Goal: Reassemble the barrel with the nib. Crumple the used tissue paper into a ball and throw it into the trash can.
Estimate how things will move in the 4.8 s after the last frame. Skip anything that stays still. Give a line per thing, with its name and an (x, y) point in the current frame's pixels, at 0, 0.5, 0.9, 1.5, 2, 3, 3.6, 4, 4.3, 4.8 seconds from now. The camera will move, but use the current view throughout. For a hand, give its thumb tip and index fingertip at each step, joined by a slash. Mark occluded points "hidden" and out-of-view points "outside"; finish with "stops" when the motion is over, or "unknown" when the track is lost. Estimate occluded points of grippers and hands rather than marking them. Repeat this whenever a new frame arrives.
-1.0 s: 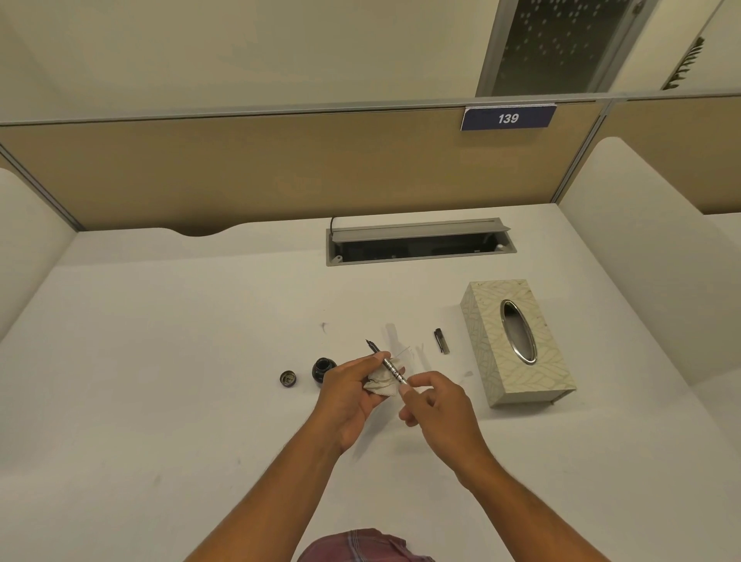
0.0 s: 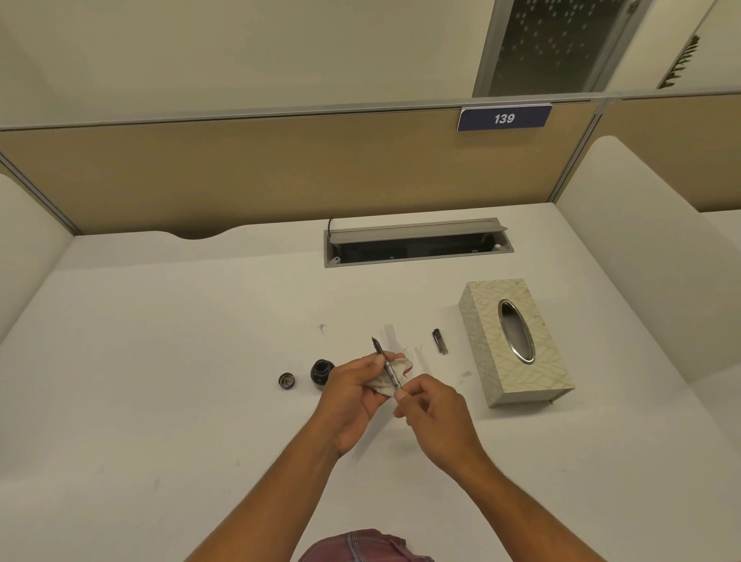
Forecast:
fountain pen with black nib section and silver body: (388, 365) (391, 365) (404, 387) (396, 388) (401, 394) (423, 362) stops
ink-stained white tissue: (389, 375) (387, 376) (376, 365) (376, 353) (375, 356) (373, 380) (380, 381) (380, 384) (388, 386) (390, 391)
left hand: (381, 361)/(400, 361) (376, 370)/(399, 358) (360, 368)/(370, 349) (369, 359)/(365, 339) (370, 360)/(364, 340) (371, 380)/(370, 372) (375, 386)/(375, 378) (375, 390)/(377, 382) (383, 394)/(388, 385) (386, 400)/(392, 391)
right hand: (400, 391)/(399, 400) (403, 391)/(404, 392) (411, 401)/(417, 408) (400, 404)/(401, 406) (415, 411)/(416, 418) (432, 372)/(432, 383) (428, 384)/(435, 390) (435, 390)/(443, 389) (408, 395)/(404, 387) (389, 396)/(391, 391)

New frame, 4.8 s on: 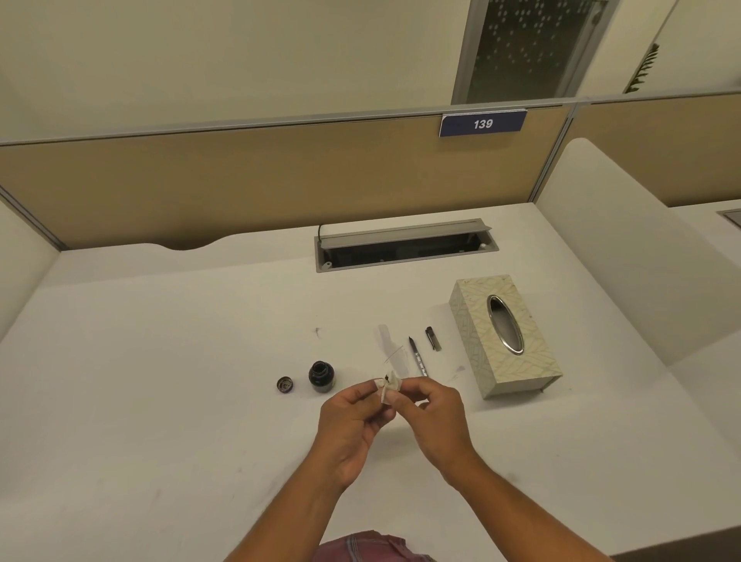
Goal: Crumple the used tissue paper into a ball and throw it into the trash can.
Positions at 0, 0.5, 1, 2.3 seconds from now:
ink-stained white tissue: (389, 387) (384, 394) (461, 465) outside
left hand: (385, 396)/(390, 387) (339, 392)/(372, 393) (409, 446)/(433, 443) outside
right hand: (388, 391)/(390, 386) (391, 399)/(387, 406) (465, 470)/(460, 473) outside

